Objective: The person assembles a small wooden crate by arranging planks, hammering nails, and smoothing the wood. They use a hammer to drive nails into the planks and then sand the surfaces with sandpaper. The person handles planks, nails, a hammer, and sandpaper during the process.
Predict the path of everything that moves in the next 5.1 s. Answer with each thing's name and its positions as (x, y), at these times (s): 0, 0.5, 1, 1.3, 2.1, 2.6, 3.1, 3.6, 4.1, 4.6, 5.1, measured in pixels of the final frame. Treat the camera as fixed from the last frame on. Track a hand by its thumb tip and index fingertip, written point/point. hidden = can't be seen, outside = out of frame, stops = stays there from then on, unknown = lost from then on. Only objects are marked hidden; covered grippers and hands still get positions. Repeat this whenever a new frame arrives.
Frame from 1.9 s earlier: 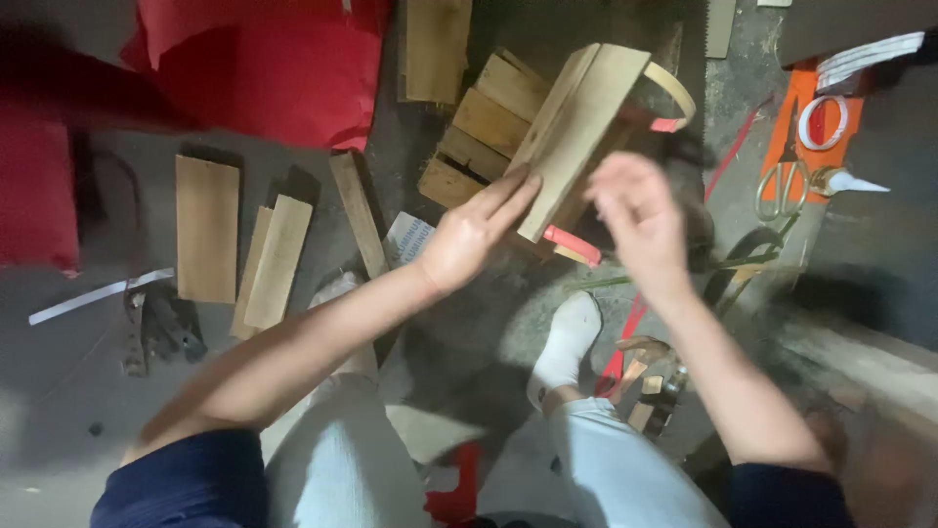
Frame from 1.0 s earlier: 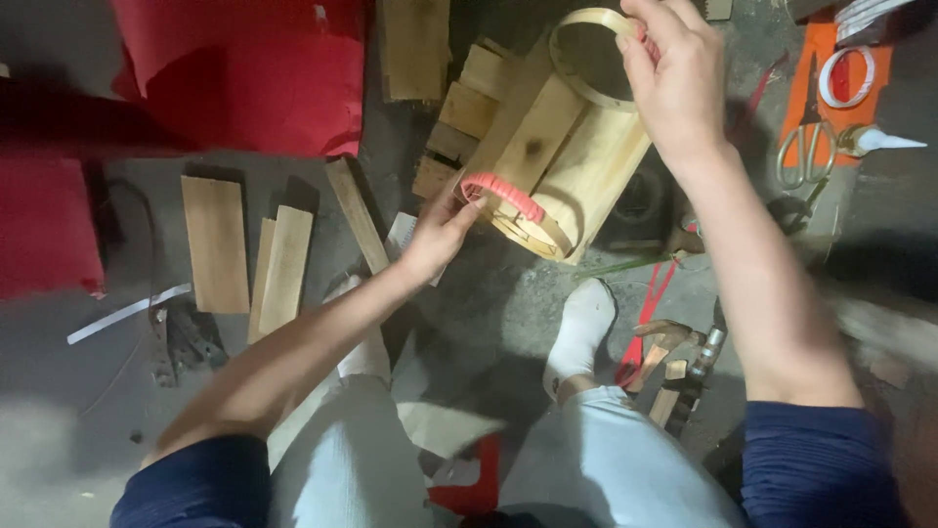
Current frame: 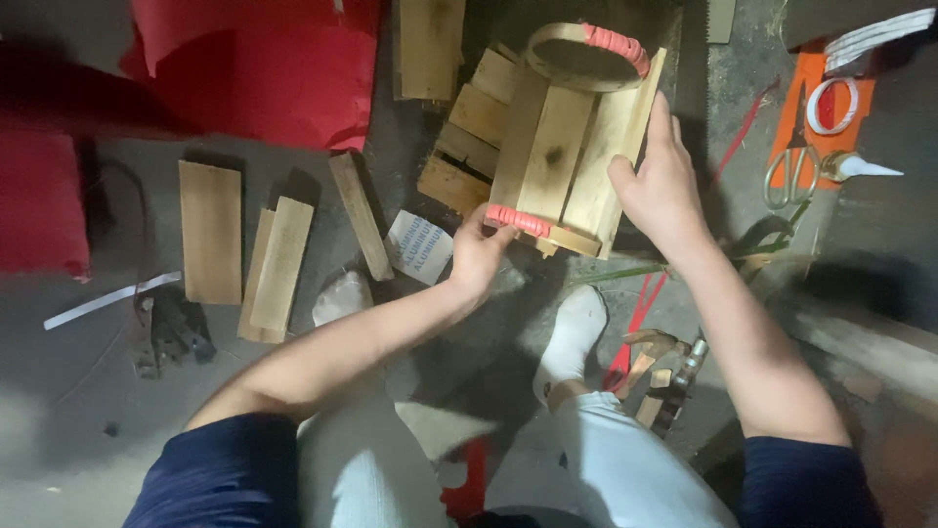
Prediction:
wooden slat crate with red-wrapped hoops: (572, 144) (568, 150) (552, 150) (561, 146) (549, 144) (548, 158) (551, 152) (550, 147) (555, 149) stops
claw hammer: (642, 361) (642, 361) (642, 361) (642, 361) (642, 361) (642, 361) (663, 363) (549, 304) (539, 251) stops
left hand: (513, 226)/(508, 222) (493, 229)/(516, 208) (505, 203)/(499, 208) (517, 198)/(508, 205) (495, 220)/(507, 223) (513, 230)/(510, 223) (519, 232)/(507, 225) (505, 226)/(497, 226) (510, 224)/(499, 226) (506, 229)/(497, 225) (513, 224)/(505, 221)
right hand: (624, 159)/(659, 95) (616, 168)/(644, 97) (600, 181)/(616, 113) (615, 178)/(625, 111) (545, 193)/(585, 123) (701, 323)/(711, 315) (658, 386)/(664, 366) (557, 311)/(568, 292) (544, 270)/(561, 264) stops

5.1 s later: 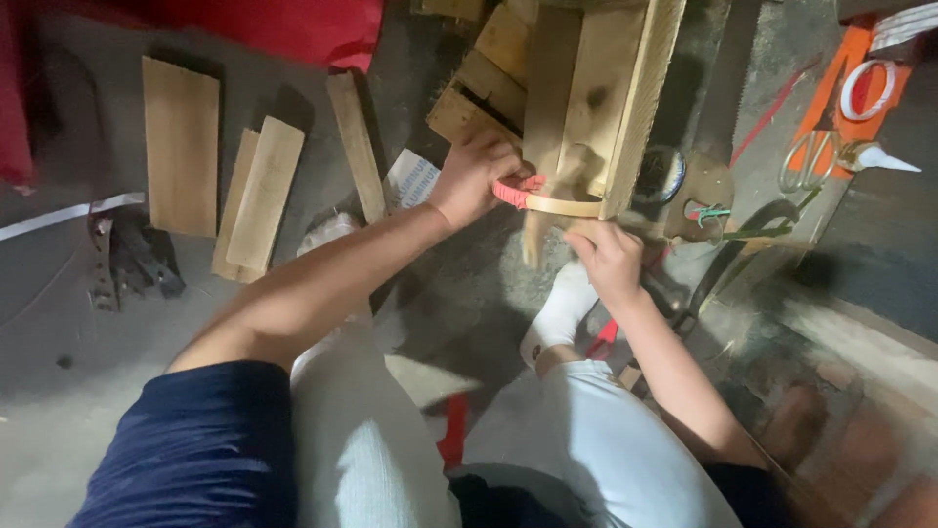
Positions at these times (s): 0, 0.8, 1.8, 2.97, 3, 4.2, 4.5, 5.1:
wooden slat crate with red-wrapped hoops: (592, 100) (634, 96) (636, 70) (605, 81) (601, 80) (644, 87) (651, 89) (668, 94)
claw hammer: (563, 214) (642, 321) (625, 336) stops
left hand: (526, 182)/(518, 177) (535, 195)/(536, 177) (550, 172)/(557, 168) (526, 208)/(531, 192) (522, 206)/(526, 197) (252, 139)/(253, 127) (167, 174)/(126, 163) (210, 208)/(165, 184)
right hand: (560, 232)/(574, 231) (632, 331)/(634, 328) (726, 154)/(680, 133) (628, 201)/(658, 151) (630, 200)/(661, 151) (628, 189)/(642, 171) (630, 184)/(657, 176) (655, 198)/(644, 176)

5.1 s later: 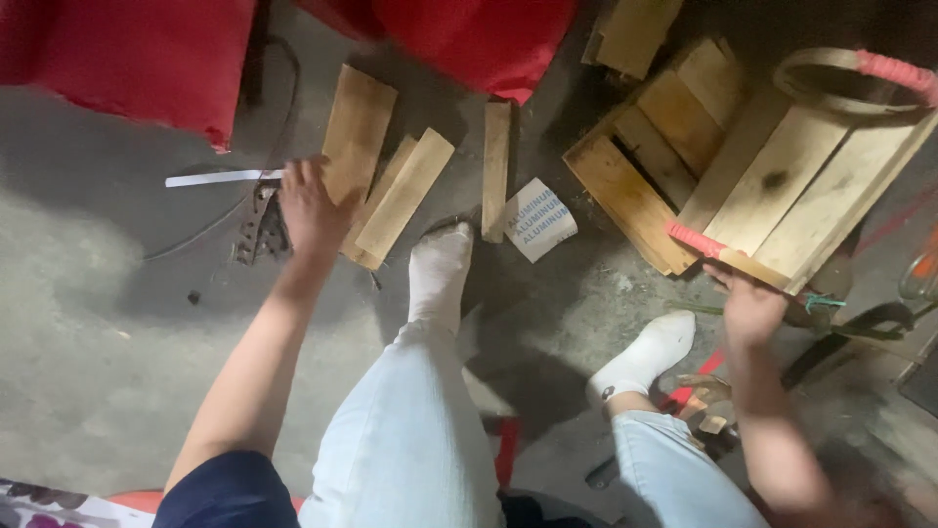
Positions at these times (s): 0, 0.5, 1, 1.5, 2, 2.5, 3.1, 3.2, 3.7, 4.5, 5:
wooden slat crate with red-wrapped hoops: (803, 173) (804, 171) (800, 174) (791, 179) (802, 182) (809, 176) (828, 173) stops
yellowish wooden plank: (381, 194) (384, 173) (648, 167) (688, 160) (698, 152) (705, 153) (716, 142) stops
left hand: (355, 192)/(328, 164) (367, 190)/(356, 180) (616, 181)/(617, 156) (663, 182)/(654, 146) (672, 173)/(666, 138) (679, 171)/(679, 140) (692, 164)/(691, 148) (699, 166)/(695, 142) stops
right hand: (766, 272)/(757, 248) (774, 267)/(782, 238) (732, 264)/(753, 251) (736, 262)/(770, 250) (739, 262)/(768, 253) (750, 263)/(782, 252) (771, 266)/(790, 242) (764, 276)/(768, 279) (758, 269)/(784, 246) (763, 265)/(793, 244) (768, 262)/(793, 241)

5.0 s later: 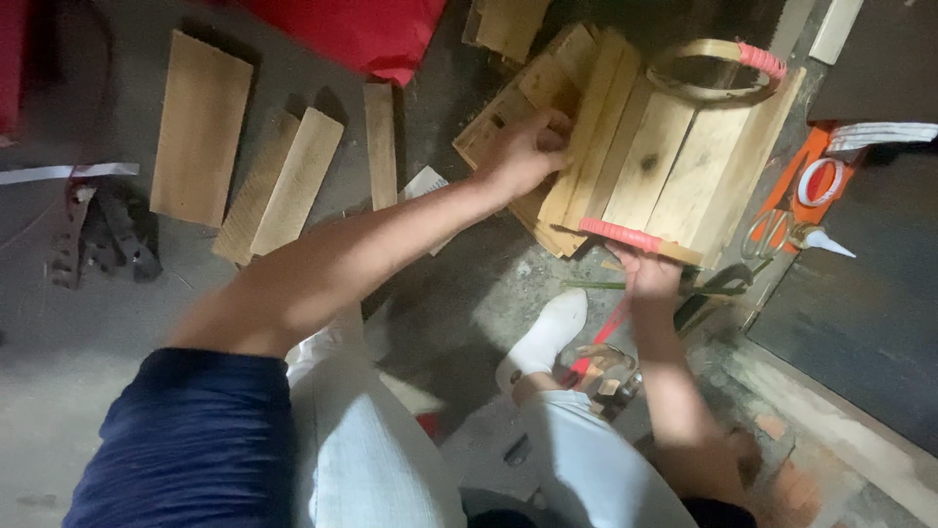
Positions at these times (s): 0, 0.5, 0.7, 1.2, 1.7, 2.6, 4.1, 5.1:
wooden slat crate with red-wrapped hoops: (686, 155) (681, 151) (674, 154) (657, 154) (672, 154) (640, 157) outside outside
yellowish wooden plank: (591, 129) (588, 129) (579, 131) (572, 132) (567, 140) (558, 148) (364, 263) (496, 241)
hand saw with wooden handle: (790, 29) (790, 29) (790, 29) (790, 29) (790, 29) (790, 29) (790, 29) (720, 186)
left hand: (577, 157)/(573, 128) (571, 156)/(568, 124) (563, 161)/(563, 130) (562, 157)/(552, 131) (562, 164)/(552, 122) (584, 175)/(550, 127) (377, 261)/(370, 234) (500, 252)/(497, 230)
right hand: (641, 239)/(659, 218) (638, 241)/(662, 225) (632, 249)/(656, 240) (620, 235)/(649, 228) (627, 237)/(641, 222) (583, 244)/(589, 230) (558, 177)/(579, 131) (682, 215)/(721, 213)

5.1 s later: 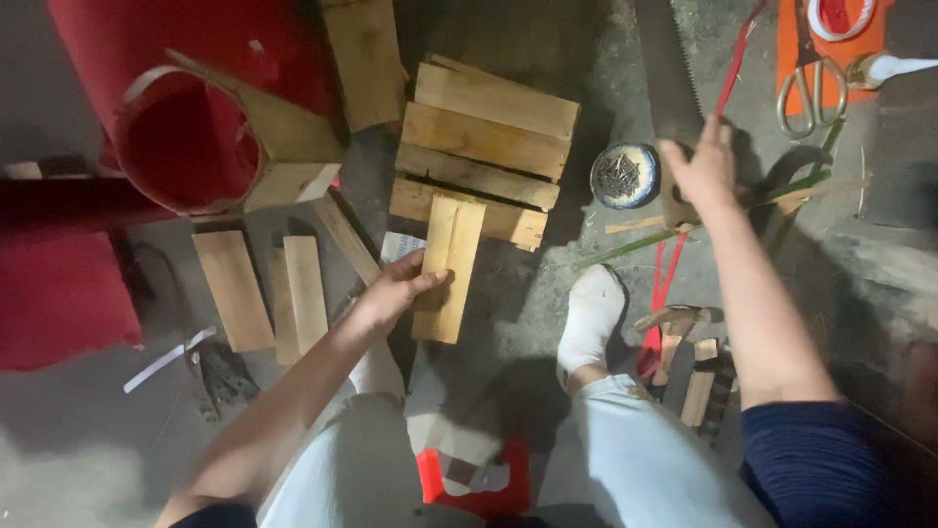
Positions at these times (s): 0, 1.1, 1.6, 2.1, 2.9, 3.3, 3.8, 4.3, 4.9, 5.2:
yellowish wooden plank: (448, 268) (428, 234) (508, 171) (539, 164) (484, 149) (487, 142) (488, 136) (495, 136) (487, 129) (486, 135)
hand saw with wooden handle: (673, 95) (691, 77) (713, 162) (637, 182) (615, 165) (613, 162) (601, 148) (605, 145) (609, 159) (612, 161)
left hand: (451, 277)/(450, 258) (431, 240)/(417, 219) (514, 198)/(513, 164) (582, 199)/(532, 132) (513, 123)/(520, 117) (519, 113)/(528, 115) (507, 126)/(526, 104) (523, 112)/(529, 111) (522, 94)/(522, 102) (529, 88)/(522, 108)
right hand: (661, 142)/(712, 114) (685, 189)/(724, 152) (677, 271)/(685, 282) (640, 309)/(645, 295) (655, 323)/(674, 293) (658, 322)/(677, 292) (659, 323)/(675, 292) (660, 320)/(678, 291) (654, 305)/(672, 276) (664, 301)/(679, 268)

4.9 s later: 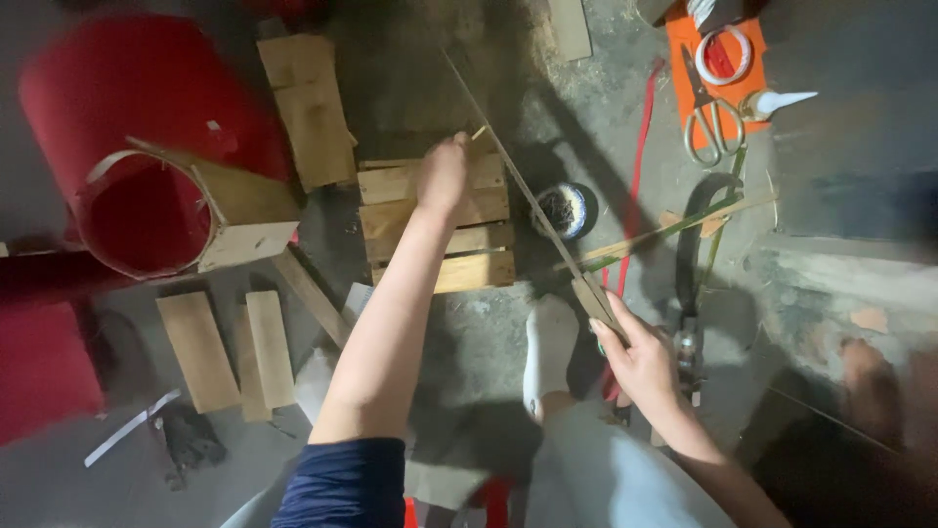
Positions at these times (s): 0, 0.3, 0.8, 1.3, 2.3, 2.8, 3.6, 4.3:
yellowish wooden plank: (432, 179) (433, 184) (434, 184) (442, 189) (449, 195) stops
hand saw with wooden handle: (531, 198) (531, 199) (530, 200) (540, 205) (536, 171) (519, 153) stops
left hand: (459, 147)/(462, 153) (466, 141)/(463, 159) (460, 142)/(463, 151) (469, 162)/(474, 161) (473, 171)/(478, 161) (476, 168)/(482, 160) (483, 161)/(484, 162) (479, 160)/(484, 160)
right hand: (594, 326)/(606, 297) (599, 320)/(609, 289) (593, 322)/(604, 292) (611, 343)/(621, 313) (601, 308)/(614, 279) (581, 276)/(593, 248) stops

